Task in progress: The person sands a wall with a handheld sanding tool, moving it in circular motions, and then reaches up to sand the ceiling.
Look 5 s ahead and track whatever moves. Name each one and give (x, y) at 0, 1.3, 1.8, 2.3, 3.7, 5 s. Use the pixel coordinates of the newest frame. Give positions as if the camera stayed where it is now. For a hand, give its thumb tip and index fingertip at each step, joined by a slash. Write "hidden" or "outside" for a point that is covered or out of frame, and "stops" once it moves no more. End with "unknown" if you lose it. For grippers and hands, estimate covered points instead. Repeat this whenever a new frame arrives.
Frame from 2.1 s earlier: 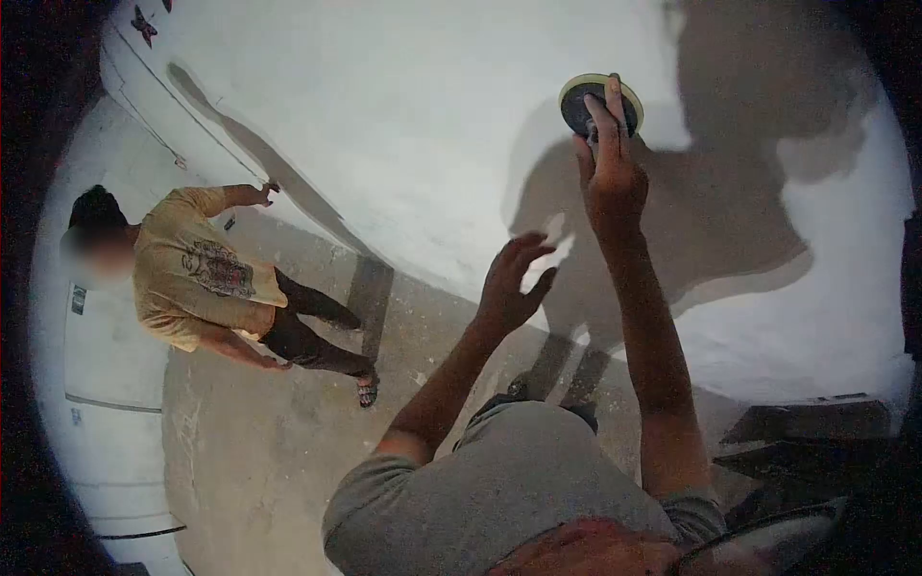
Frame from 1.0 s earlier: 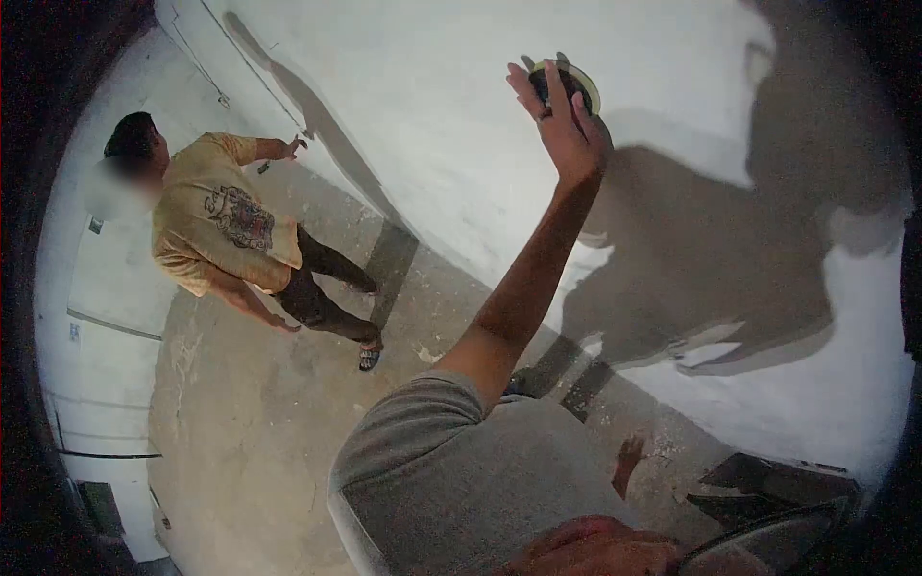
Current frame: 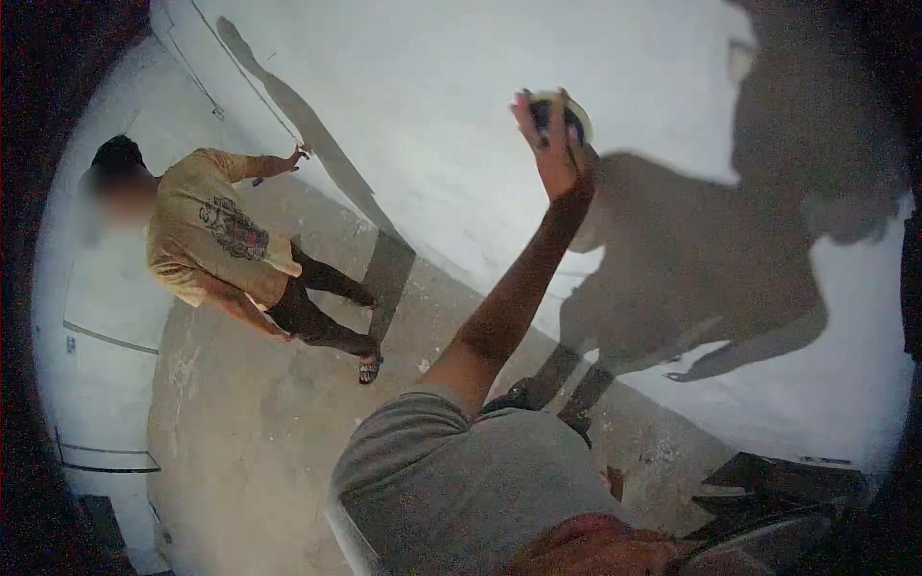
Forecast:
round black and yellow sanding pad: (556, 121) (473, 78) (487, 69) hidden (209, 264) (220, 235)
left hand: (564, 121)/(543, 89) (487, 84)/(465, 64) (510, 81)/(475, 58) unknown
right hand: (607, 463)/(603, 462) (617, 447)/(613, 449) (621, 437)/(619, 437) (600, 486)/(595, 488) (425, 268)/(434, 274) (476, 226)/(480, 231)

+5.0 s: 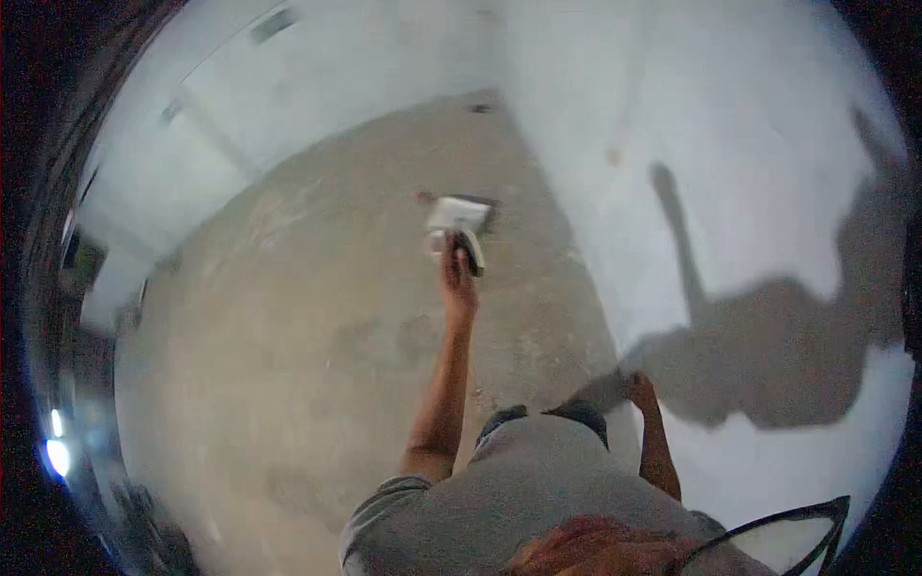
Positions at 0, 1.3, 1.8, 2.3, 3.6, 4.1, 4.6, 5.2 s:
round black and yellow sanding pad: (470, 253) (800, 125) (822, 134) (813, 205) (803, 154) (807, 133) (805, 140) (812, 118)
left hand: (469, 255)/(462, 236) (802, 136)/(806, 125) (823, 146)/(825, 129) (811, 221)/(819, 220) (803, 171)/(807, 162) (804, 148)/(807, 148) (803, 154)/(802, 156) (810, 133)/(812, 134)
right hand: (632, 383)/(630, 386) (620, 406)/(616, 405) (595, 399)/(588, 401) (587, 403)/(581, 404) (574, 411)/(568, 410) (587, 400)/(581, 402) (589, 399)/(582, 398) (582, 395)/(578, 394)

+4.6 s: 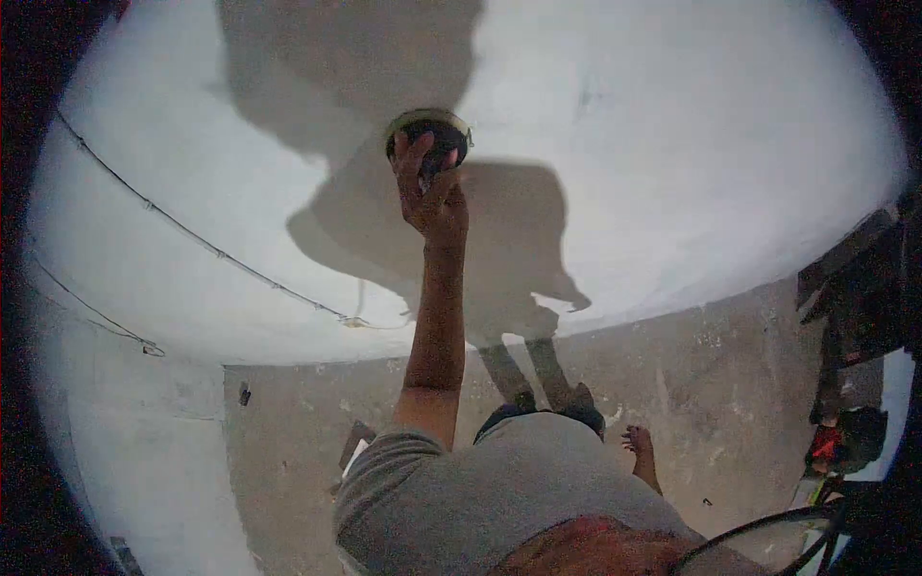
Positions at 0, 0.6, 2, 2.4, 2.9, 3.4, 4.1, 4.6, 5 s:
round black and yellow sanding pad: (428, 141) (401, 112) (454, 219) (548, 84) (630, 78) (672, 79) (732, 119) (757, 132) (762, 140)
left hand: (450, 158)/(458, 167) (426, 131)/(435, 133) (465, 235)/(443, 222) (567, 101)/(576, 107) (651, 105)/(625, 100) (683, 105)/(681, 105) (733, 141)/(730, 111) (760, 155)/(769, 150) (764, 166)/(769, 148)
right hand: (630, 425)/(625, 428) (622, 427)/(618, 428) (637, 419)/(633, 421) (683, 412)/(676, 416) (686, 379)/(682, 381) (682, 397)/(679, 397) (699, 402)/(692, 403) (691, 389)/(686, 390) (757, 225)/(759, 212)

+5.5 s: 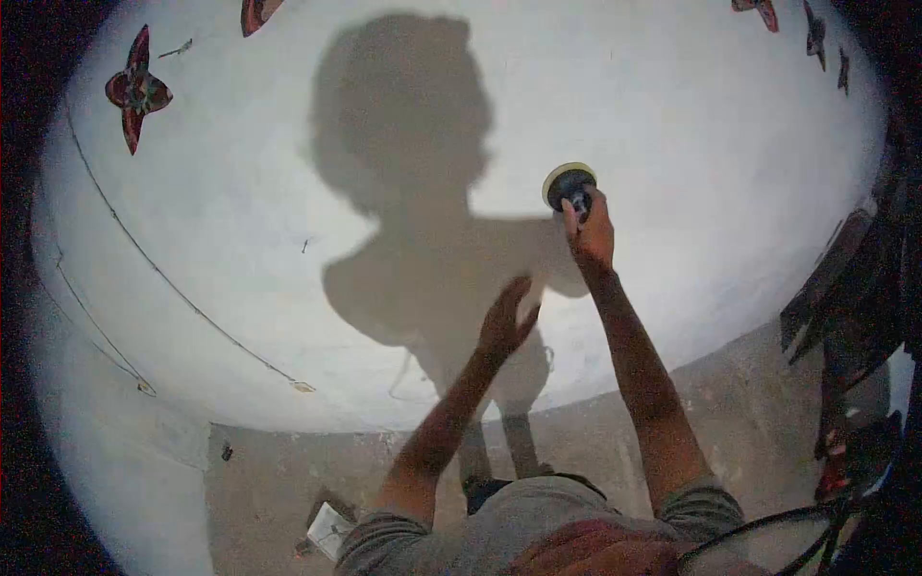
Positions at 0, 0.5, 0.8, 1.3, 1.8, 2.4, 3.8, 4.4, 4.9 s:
round black and yellow sanding pad: (571, 189) (462, 28) outside outside outside outside outside outside (619, 24)
left hand: (536, 307)/(527, 282) (401, 483)/(398, 480) (387, 482)/(385, 475) (370, 451)/(372, 454) (372, 449)/(374, 453) (379, 442)/(383, 446) (444, 443)/(454, 448) (441, 435)/(451, 431) (421, 459)/(427, 456)
right hand: (568, 201)/(589, 189) (460, 38)/(493, 26) outside outside outside outside outside outside (618, 20)/(646, 34)

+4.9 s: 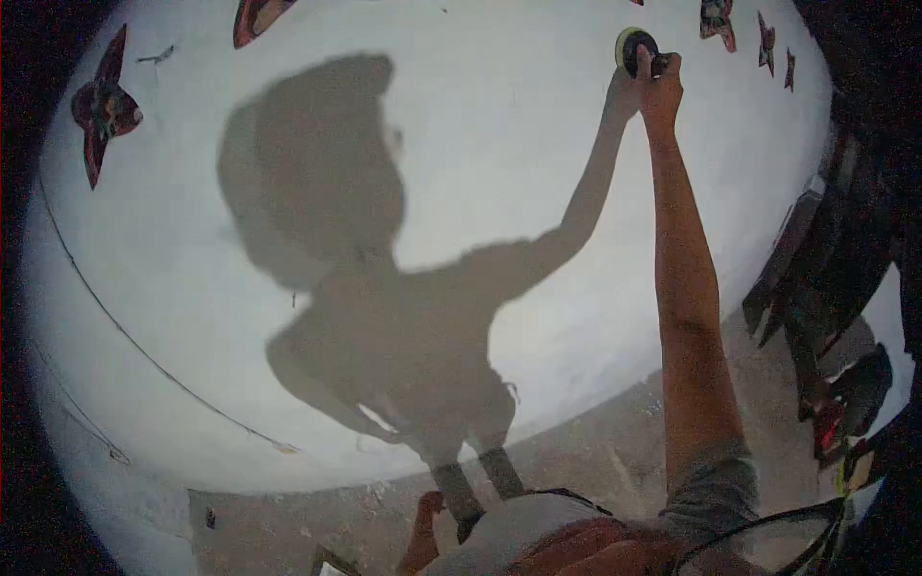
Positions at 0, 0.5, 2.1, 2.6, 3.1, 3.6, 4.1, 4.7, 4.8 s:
round black and yellow sanding pad: (637, 52) (629, 59) (588, 111) (621, 104) (601, 80) (568, 31) (535, 87) (485, 174) (494, 176)
left hand: (436, 506)/(441, 502) (404, 478)/(413, 479) (436, 483)/(437, 478) (479, 486)/(480, 477) (480, 474)/(481, 468) (463, 492)/(466, 487) (426, 489)/(426, 479) (411, 478)/(411, 472) (409, 477)/(410, 475)
right hand: (639, 49)/(658, 62) (630, 54)/(649, 68) (591, 105)/(611, 116) (620, 105)/(639, 105) (606, 83)/(628, 78) (573, 35)/(602, 34) (533, 82)/(563, 80) (486, 175)/(508, 180) (496, 177)/(517, 184)

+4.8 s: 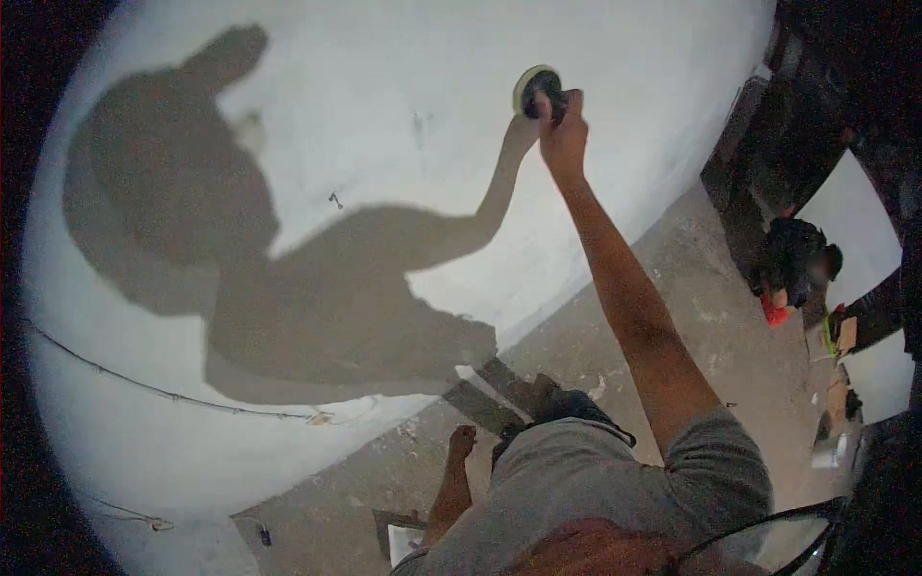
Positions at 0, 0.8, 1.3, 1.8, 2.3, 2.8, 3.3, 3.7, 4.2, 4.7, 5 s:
round black and yellow sanding pad: (539, 92) (587, 110) (630, 83) (664, 44) (671, 17) (628, 46) (457, 153) (420, 209) (435, 195) (449, 183) (435, 167)
left hand: (477, 428)/(476, 425) (484, 431)/(482, 422) (527, 396)/(529, 394) (564, 401)/(563, 396) (564, 401)/(562, 397) (557, 433)/(555, 431) (492, 475)/(495, 470) (456, 484)/(461, 487) (466, 492)/(462, 486) (451, 482)/(455, 480) (466, 475)/(463, 471)
right hand: (544, 92)/(563, 98) (594, 105)/(609, 115) (632, 83)/(646, 89) (667, 48)/(677, 51) (669, 27)/(673, 20) (634, 54)/(644, 41) (463, 174)/(469, 144) (424, 219)/(432, 195) (433, 209)/(445, 189) (445, 199)/(462, 176) (430, 190)/(451, 168)

